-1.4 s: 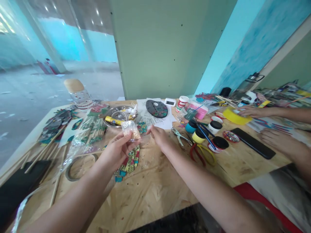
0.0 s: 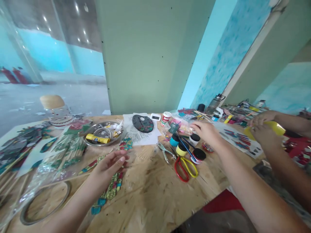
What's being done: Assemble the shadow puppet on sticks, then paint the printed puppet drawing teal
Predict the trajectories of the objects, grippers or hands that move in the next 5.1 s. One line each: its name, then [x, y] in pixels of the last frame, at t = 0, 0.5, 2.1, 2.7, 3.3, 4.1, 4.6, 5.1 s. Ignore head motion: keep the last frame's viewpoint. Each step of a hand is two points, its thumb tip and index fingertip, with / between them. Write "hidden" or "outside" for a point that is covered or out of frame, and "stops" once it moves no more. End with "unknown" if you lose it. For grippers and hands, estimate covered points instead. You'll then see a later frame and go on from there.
thin bamboo stick: hidden hidden hidden [89, 171] [90, 167] [100, 159] stops
left hand: [126, 156]/[126, 153] [127, 156]/[125, 153] [108, 153]/[108, 151] [101, 167]/[104, 165] [95, 157]/[94, 157] [104, 160]/[103, 162] stops
right hand: [192, 126]/[191, 127] [183, 124]/[182, 125] [186, 127]/[184, 130] [142, 151]/[138, 151] [148, 147]/[144, 147] [141, 164]/[142, 170] [147, 162]/[140, 163] [148, 163]/[140, 165]

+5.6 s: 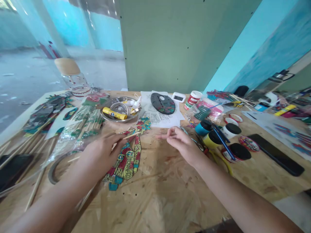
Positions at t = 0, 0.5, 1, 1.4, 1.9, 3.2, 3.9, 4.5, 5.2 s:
thin bamboo stick: [121, 140] [124, 147] [125, 168] [121, 153] [122, 159] [124, 158] [124, 160] [123, 158] [125, 162]
left hand: [126, 140]/[127, 139] [137, 147]/[137, 143] [137, 171]/[140, 174] [130, 147]/[136, 147] [145, 157]/[136, 167] [139, 158]/[140, 160] [143, 158]/[140, 166] [142, 158]/[143, 160] [137, 161]/[140, 163]
right hand: [168, 138]/[170, 138] [155, 140]/[154, 138] [161, 137]/[158, 139] [157, 144]/[153, 146] [143, 162]/[142, 159] [145, 160]/[144, 161] [146, 159]/[145, 160] [147, 156]/[146, 159] [146, 163]/[145, 165]

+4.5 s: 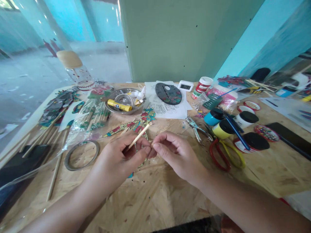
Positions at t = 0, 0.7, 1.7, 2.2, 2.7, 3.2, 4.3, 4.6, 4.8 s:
thin bamboo stick: [129, 148] [131, 150] [139, 141] [141, 142] [141, 141] [142, 142] [107, 148] [70, 142] [63, 140]
left hand: [148, 147]/[149, 149] [143, 150]/[146, 152] [139, 142]/[142, 145] [140, 142]/[145, 148] [139, 142]/[144, 146] [141, 143]/[145, 147] [145, 146]/[148, 147] [124, 127]/[126, 127] [111, 117]/[113, 118]
right hand: [153, 145]/[153, 148] [152, 152]/[152, 154] [163, 140]/[167, 143] [163, 139]/[167, 144] [164, 139]/[166, 143] [163, 139]/[167, 145] [150, 148]/[151, 149] [155, 117]/[151, 114] [153, 111]/[149, 103]

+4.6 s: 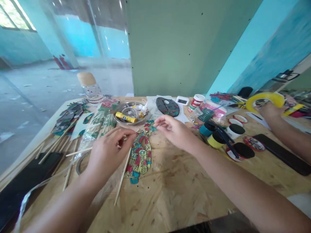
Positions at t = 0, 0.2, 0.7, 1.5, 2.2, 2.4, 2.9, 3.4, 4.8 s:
thin bamboo stick: [92, 148] [82, 147] [66, 148] [73, 142] [79, 140] [78, 139] [80, 138] [89, 142] [88, 140]
left hand: [134, 137]/[135, 137] [121, 128]/[121, 129] [110, 131]/[111, 134] [111, 126]/[113, 128] [119, 128]/[120, 127] [119, 128]/[121, 127] [121, 130]/[122, 128] [121, 127]/[122, 127] [120, 130]/[121, 131]
right hand: [158, 129]/[154, 126] [155, 122]/[152, 116] [147, 127]/[147, 119] [121, 130]/[121, 133] [122, 125]/[128, 128] [122, 126]/[129, 129] [124, 126]/[130, 130] [124, 125]/[126, 127] [126, 129]/[125, 129]

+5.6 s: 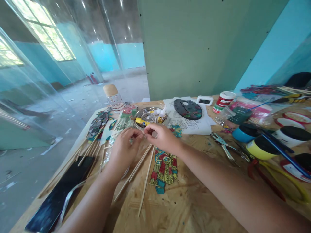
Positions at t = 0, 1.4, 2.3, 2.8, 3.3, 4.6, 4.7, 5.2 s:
thin bamboo stick: [115, 145] [114, 150] [112, 157] [110, 156] [107, 156] [110, 153] stops
thin bamboo stick: [133, 172] [133, 172] [133, 172] [133, 172] [133, 172] [142, 168] [141, 168] [141, 157]
left hand: [141, 135]/[142, 137] [142, 136]/[143, 137] [142, 136]/[143, 136] [142, 136]/[143, 136] [139, 139]/[141, 140] [153, 154]/[147, 161] [152, 155]/[146, 164] [147, 154]/[143, 159]
right hand: [147, 136]/[145, 136] [146, 136]/[145, 136] [146, 134]/[145, 134] [147, 134]/[145, 135] [148, 128]/[145, 129] [199, 148]/[196, 148] [199, 148]/[196, 148] [204, 147]/[200, 147]

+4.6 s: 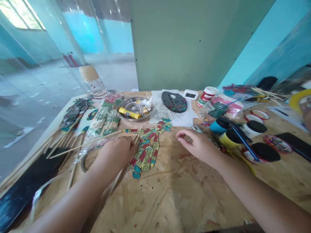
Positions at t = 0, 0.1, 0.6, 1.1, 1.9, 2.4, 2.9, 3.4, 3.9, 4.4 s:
thin bamboo stick: [122, 159] [121, 159] [121, 148] [115, 149] [118, 149] [134, 144] [136, 146] [138, 149] [134, 151] [143, 146]
left hand: [135, 145]/[129, 152] [135, 145]/[128, 154] [129, 145]/[125, 149] [134, 142]/[131, 142] [138, 140]/[139, 137] [150, 142]/[151, 144] [147, 145]/[148, 151] [147, 149]/[151, 148] [149, 147]/[150, 152] [148, 146]/[156, 144]
right hand: [180, 138]/[177, 138] [180, 138]/[177, 138] [184, 138]/[181, 138] [176, 140]/[175, 141] [177, 135]/[175, 137] [154, 139]/[153, 141] [156, 145]/[152, 145] [157, 148]/[154, 150] [154, 151]/[155, 152] [164, 147]/[165, 149]

